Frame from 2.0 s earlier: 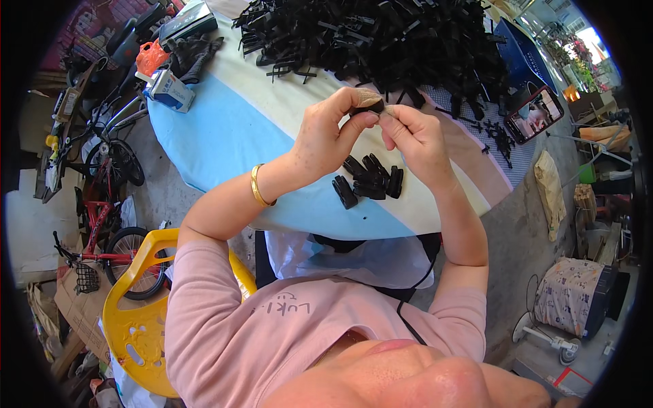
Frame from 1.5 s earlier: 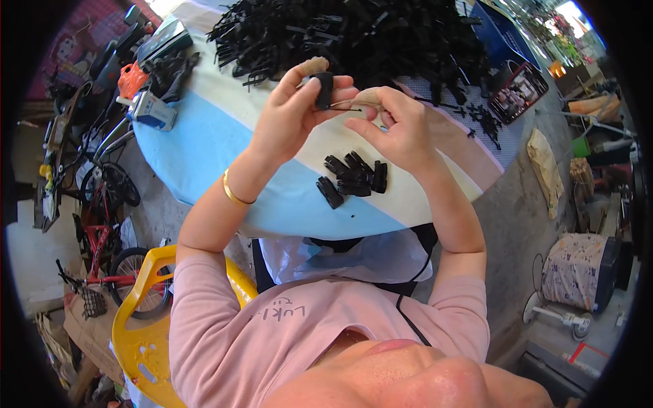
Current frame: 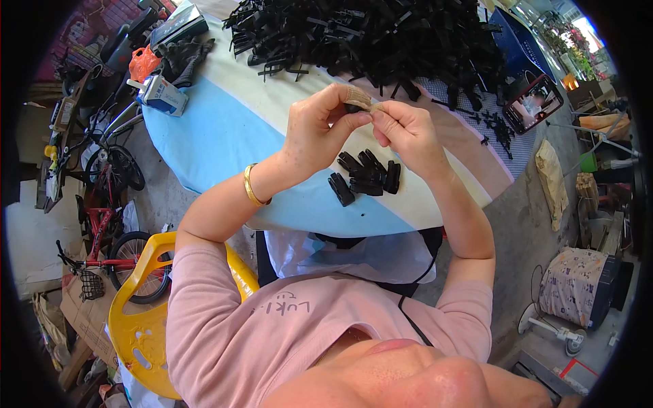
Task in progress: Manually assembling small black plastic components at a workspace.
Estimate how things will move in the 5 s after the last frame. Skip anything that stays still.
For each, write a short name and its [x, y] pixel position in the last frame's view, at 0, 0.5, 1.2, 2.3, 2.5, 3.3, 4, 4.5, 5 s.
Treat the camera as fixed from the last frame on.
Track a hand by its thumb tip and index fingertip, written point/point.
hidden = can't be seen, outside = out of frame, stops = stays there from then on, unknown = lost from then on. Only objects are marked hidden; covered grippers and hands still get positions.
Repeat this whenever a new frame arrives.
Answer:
small craft knife with light blue handle: [382, 122] [420, 89] [404, 95] [400, 106] [388, 110] [385, 120] [405, 121] [447, 103] [391, 113]
black plastic component: [354, 107] [375, 166] stops
black plastic component: hidden hidden [362, 107] [358, 97] [367, 108] [362, 98] [365, 109] [374, 163] [374, 163]
left hand: [364, 116]/[362, 97] [380, 187]/[399, 152] [364, 111]/[368, 90] [366, 113]/[359, 75] [370, 131]/[372, 75] [367, 113]/[362, 95] [371, 121]/[368, 105] [383, 164]/[388, 149] [350, 92]/[363, 64]
right hand: [372, 113]/[366, 123] [412, 97]/[421, 83] [396, 107]/[386, 88] [377, 105]/[375, 97] [370, 120]/[373, 105] [385, 105]/[378, 110] [394, 112]/[397, 112] [450, 105]/[454, 102] [368, 120]/[374, 112]

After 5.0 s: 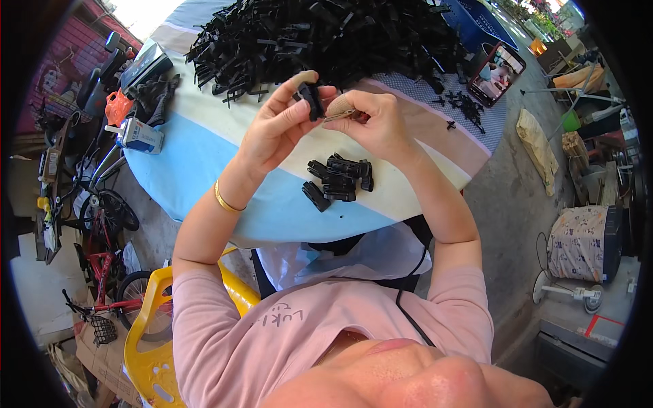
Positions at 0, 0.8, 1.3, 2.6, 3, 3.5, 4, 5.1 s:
small craft knife with light blue handle: [349, 114] [341, 126] [343, 129] [359, 134] [348, 122] [344, 123] [432, 74] [350, 105]
black plastic component: [310, 100] [315, 110] [312, 111] [330, 137] [325, 105] [319, 112] [345, 162] [341, 150]
left hand: [305, 103]/[315, 73] [323, 121]/[319, 102] [324, 117]/[314, 105] [323, 154]/[326, 125] [323, 119]/[320, 104] [325, 122]/[320, 106] [342, 169]/[355, 153] [309, 114]/[323, 97]
right hand: [328, 126]/[332, 117] [331, 113]/[320, 112] [330, 111]/[320, 113] [338, 134]/[330, 120] [340, 108]/[339, 110] [334, 117]/[333, 121] [426, 77]/[431, 73] [340, 118]/[343, 110]

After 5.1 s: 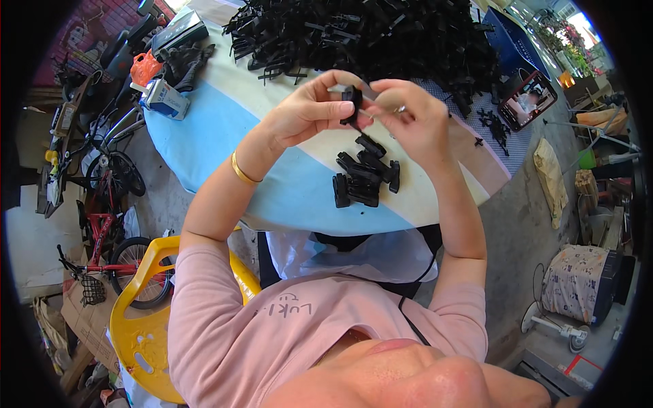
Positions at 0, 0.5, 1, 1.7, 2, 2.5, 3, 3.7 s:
small craft knife with light blue handle: [390, 104] [376, 125] [377, 124] [384, 104] [400, 115] [393, 112] [384, 126] [459, 93]
black plastic component: [351, 105] [351, 96] [351, 99] [351, 103] [370, 116] [365, 120] [355, 102] [364, 128]
left hand: [350, 105]/[364, 91] [363, 112]/[361, 85] [359, 115]/[363, 90] [362, 117]/[354, 84] [362, 140]/[363, 73] [358, 125]/[359, 118] [359, 115]/[359, 95] [366, 134]/[374, 123]
right hand: [377, 115]/[382, 107] [367, 106]/[358, 102] [368, 109]/[360, 108] [362, 111]/[361, 101] [376, 114]/[375, 101] [376, 122]/[368, 105] [374, 107]/[368, 110] [454, 97]/[461, 94]

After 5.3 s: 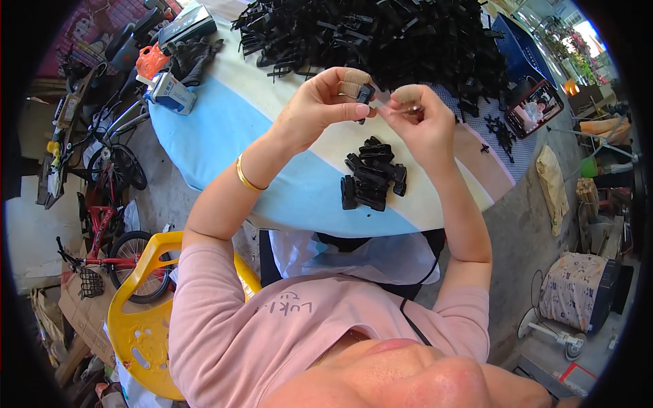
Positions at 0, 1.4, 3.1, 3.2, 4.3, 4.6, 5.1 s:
small craft knife with light blue handle: [400, 105] [404, 109] [416, 117] [424, 114] [384, 112] [393, 94] [383, 120]
black plastic component: [364, 98] [362, 101] [370, 120] [373, 126] [379, 147] stops
black plastic component: hidden hidden hidden hidden [363, 107] [359, 92] [356, 97]
left hand: [367, 111]/[372, 84] [354, 88]/[370, 79] [376, 123]/[366, 86] [377, 132]/[372, 98] [352, 93]/[379, 87] [364, 103]/[365, 76] [363, 105]/[362, 83]
right hand: [382, 113]/[390, 106] [382, 113]/[391, 107] [397, 99]/[390, 94] [404, 96]/[399, 87] [379, 116]/[382, 106] [394, 95]/[385, 88] [373, 101]/[362, 101]

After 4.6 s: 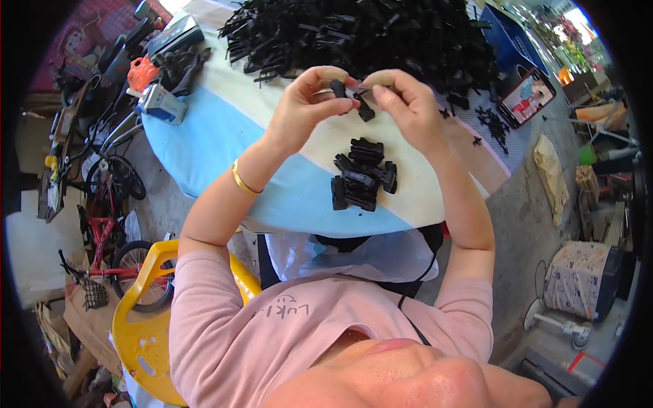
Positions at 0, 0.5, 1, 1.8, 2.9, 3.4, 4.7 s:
small craft knife with light blue handle: [375, 92] [368, 118] [368, 102] [385, 114] [368, 116] [386, 94] [379, 117]
black plastic component: [341, 92] [338, 98] [348, 102] [353, 98] [345, 95] [346, 103] [348, 141]
left hand: [347, 103]/[347, 76] [346, 105]/[344, 82] [354, 115]/[341, 69] [350, 110]/[345, 104] [350, 108]/[346, 91] [350, 115]/[343, 92] [347, 106]/[349, 87]
right hand: [376, 92]/[367, 86] [356, 100]/[345, 101] [351, 110]/[353, 95] [372, 100]/[363, 91] [362, 103]/[359, 105] [371, 105]/[377, 99] [369, 97]/[367, 95]

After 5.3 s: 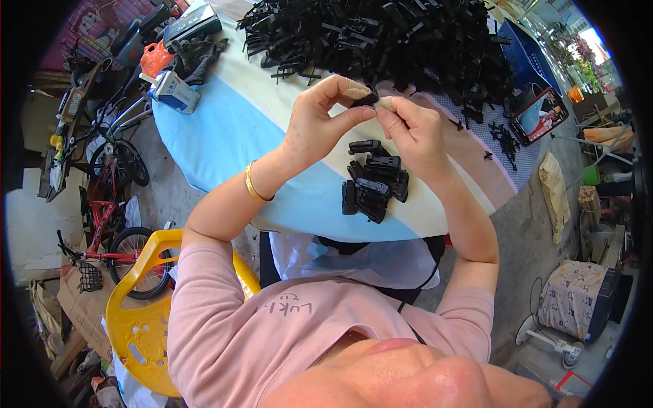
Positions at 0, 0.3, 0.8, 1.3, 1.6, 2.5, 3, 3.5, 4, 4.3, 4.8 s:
small craft knife with light blue handle: [390, 124] [389, 127] [390, 126] [387, 125] [398, 107] [392, 134] [414, 122] [409, 90] [392, 108] [394, 108] [386, 122]
black plastic component: [366, 99] [370, 100] [370, 101] [368, 107] [352, 92] [363, 104] [366, 111] [371, 145] stops
black plastic component: hidden hidden hidden hidden hidden hidden hidden hidden [361, 78] [358, 83] [362, 100]
left hand: [367, 116]/[363, 96] [373, 115]/[371, 94] [372, 115]/[373, 92] [368, 113]/[370, 101] [343, 81]/[357, 69] [371, 116]/[369, 92] [374, 127]/[373, 100] [379, 121]/[381, 111] [365, 93]/[369, 74] [369, 114]/[354, 64] [365, 121]/[362, 72]
right hand: [380, 112]/[376, 112] [384, 111]/[382, 114] [384, 113]/[384, 115] [380, 114]/[374, 118] [381, 112]/[385, 99] [381, 107]/[370, 109] [399, 97]/[395, 92] [412, 93]/[415, 86] [378, 113]/[380, 103] [378, 114]/[381, 103] [366, 130]/[373, 115]

